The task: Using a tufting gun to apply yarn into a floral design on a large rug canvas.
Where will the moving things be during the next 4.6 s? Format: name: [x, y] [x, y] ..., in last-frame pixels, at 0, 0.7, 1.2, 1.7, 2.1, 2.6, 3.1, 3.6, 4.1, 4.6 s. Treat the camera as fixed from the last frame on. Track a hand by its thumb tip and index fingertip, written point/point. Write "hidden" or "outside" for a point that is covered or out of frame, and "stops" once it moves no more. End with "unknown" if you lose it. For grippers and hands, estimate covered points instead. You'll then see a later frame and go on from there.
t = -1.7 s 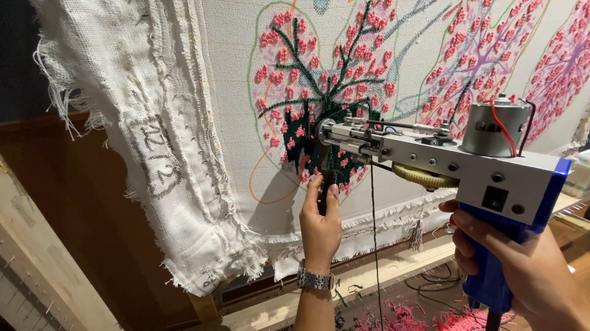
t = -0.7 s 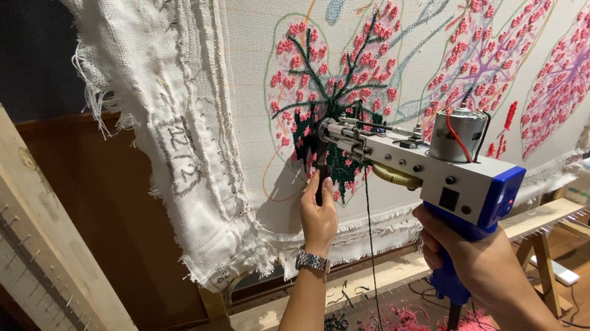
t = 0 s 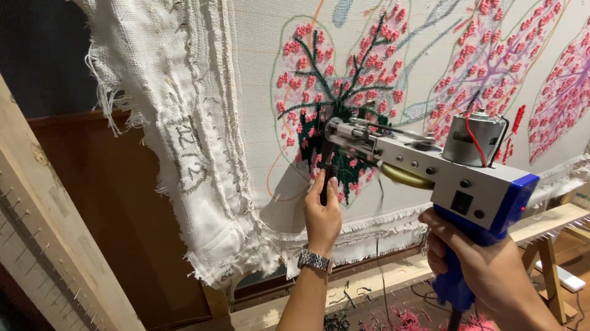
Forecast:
blue and silver tufting gun: [440, 175] [440, 167] [482, 169] [542, 178] [561, 191] [566, 203] [529, 208] [513, 204] [516, 207] [518, 210]
left hand: [332, 179]/[323, 168] [332, 173]/[324, 161] [355, 173]/[354, 165] [418, 195]/[424, 189] [446, 213]/[453, 212] [455, 228]/[463, 232] [424, 241]/[429, 243] [412, 230]/[425, 226] [419, 236]/[426, 236] [423, 228]/[429, 227]
right hand: [433, 222]/[426, 221] [432, 212]/[425, 212] [479, 215]/[461, 208] [547, 232]/[516, 223] [589, 244]/[543, 238] outside/[547, 252] [558, 249]/[520, 252] [545, 241]/[509, 247] [549, 246]/[513, 251] [541, 253]/[519, 260]

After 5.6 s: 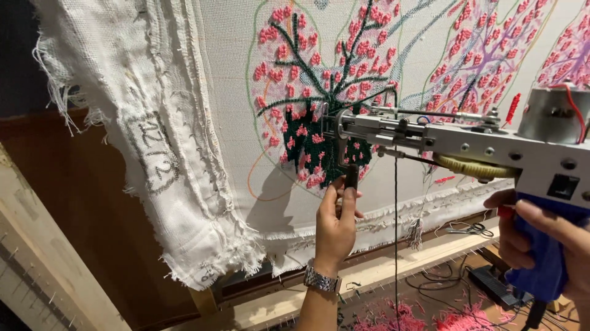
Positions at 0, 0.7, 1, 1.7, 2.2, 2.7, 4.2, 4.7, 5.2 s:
blue and silver tufting gun: [498, 152] [484, 146] [477, 140] [440, 145] [449, 147] [451, 148] [455, 147] [451, 151] [420, 171]
left hand: [355, 191]/[357, 179] [347, 192]/[349, 177] [345, 188]/[339, 166] [328, 175]/[333, 163] [330, 179]/[328, 160] [331, 180]/[333, 164] [332, 181]/[323, 166] [330, 180]/[331, 167] [315, 176]/[316, 166]
right hand: [523, 208]/[491, 209] [500, 196]/[476, 195] [490, 191]/[467, 193] [433, 194]/[429, 198] [443, 194]/[434, 202] [445, 198]/[434, 201] [448, 205]/[440, 201] [443, 209]/[432, 201] [415, 218]/[414, 210]

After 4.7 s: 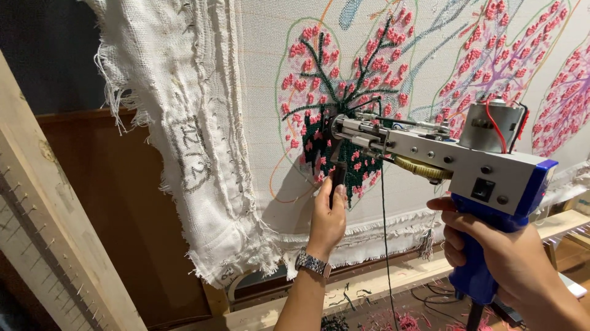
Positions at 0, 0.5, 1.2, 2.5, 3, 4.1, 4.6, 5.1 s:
blue and silver tufting gun: [458, 163] [429, 180] [439, 166] [448, 166] [450, 165] [541, 199] [525, 225] [522, 225]
left hand: [342, 187]/[342, 175] [329, 182]/[328, 173] [326, 178]/[320, 171] [326, 177]/[317, 171] [327, 175]/[319, 169] [417, 199]/[427, 208] [419, 230]/[430, 232] [418, 233]/[426, 236]
right hand: [451, 216]/[440, 209] [425, 223]/[423, 216] [435, 219]/[425, 218] [441, 219]/[430, 218] [442, 219]/[430, 214] [560, 266]/[521, 248] [548, 277]/[517, 269] [545, 276]/[514, 269]

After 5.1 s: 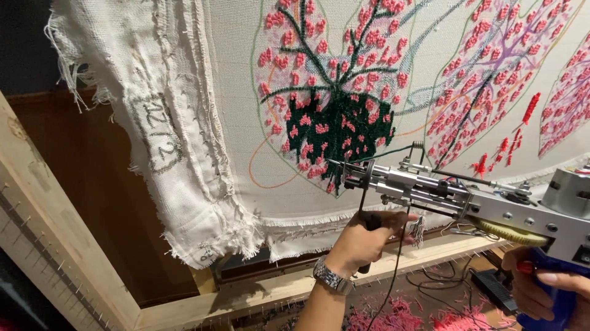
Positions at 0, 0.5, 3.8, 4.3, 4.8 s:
blue and silver tufting gun: [521, 219] [517, 226] [519, 227] [514, 232] [453, 203]
left hand: [403, 225]/[411, 228] [394, 245]/[397, 250] [407, 227]/[416, 235] [397, 221]/[411, 229] [377, 203]/[387, 207]

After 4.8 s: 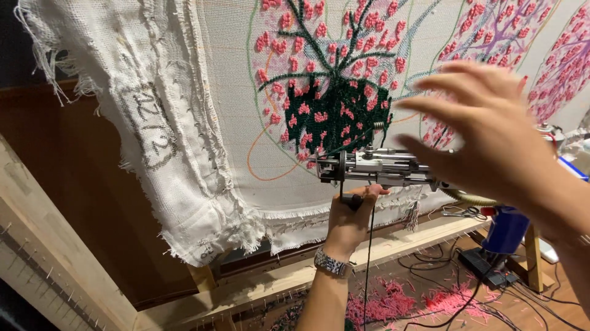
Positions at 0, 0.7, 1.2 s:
blue and silver tufting gun: [452, 184] [473, 210] [466, 250]
dark green yarn strand: [370, 244] [386, 110] hidden
left hand: [377, 188]/[387, 192] [381, 190]/[385, 197] [380, 202]/[373, 212]
right hand: [406, 141]/[413, 99] [373, 62]/[377, 67] unknown

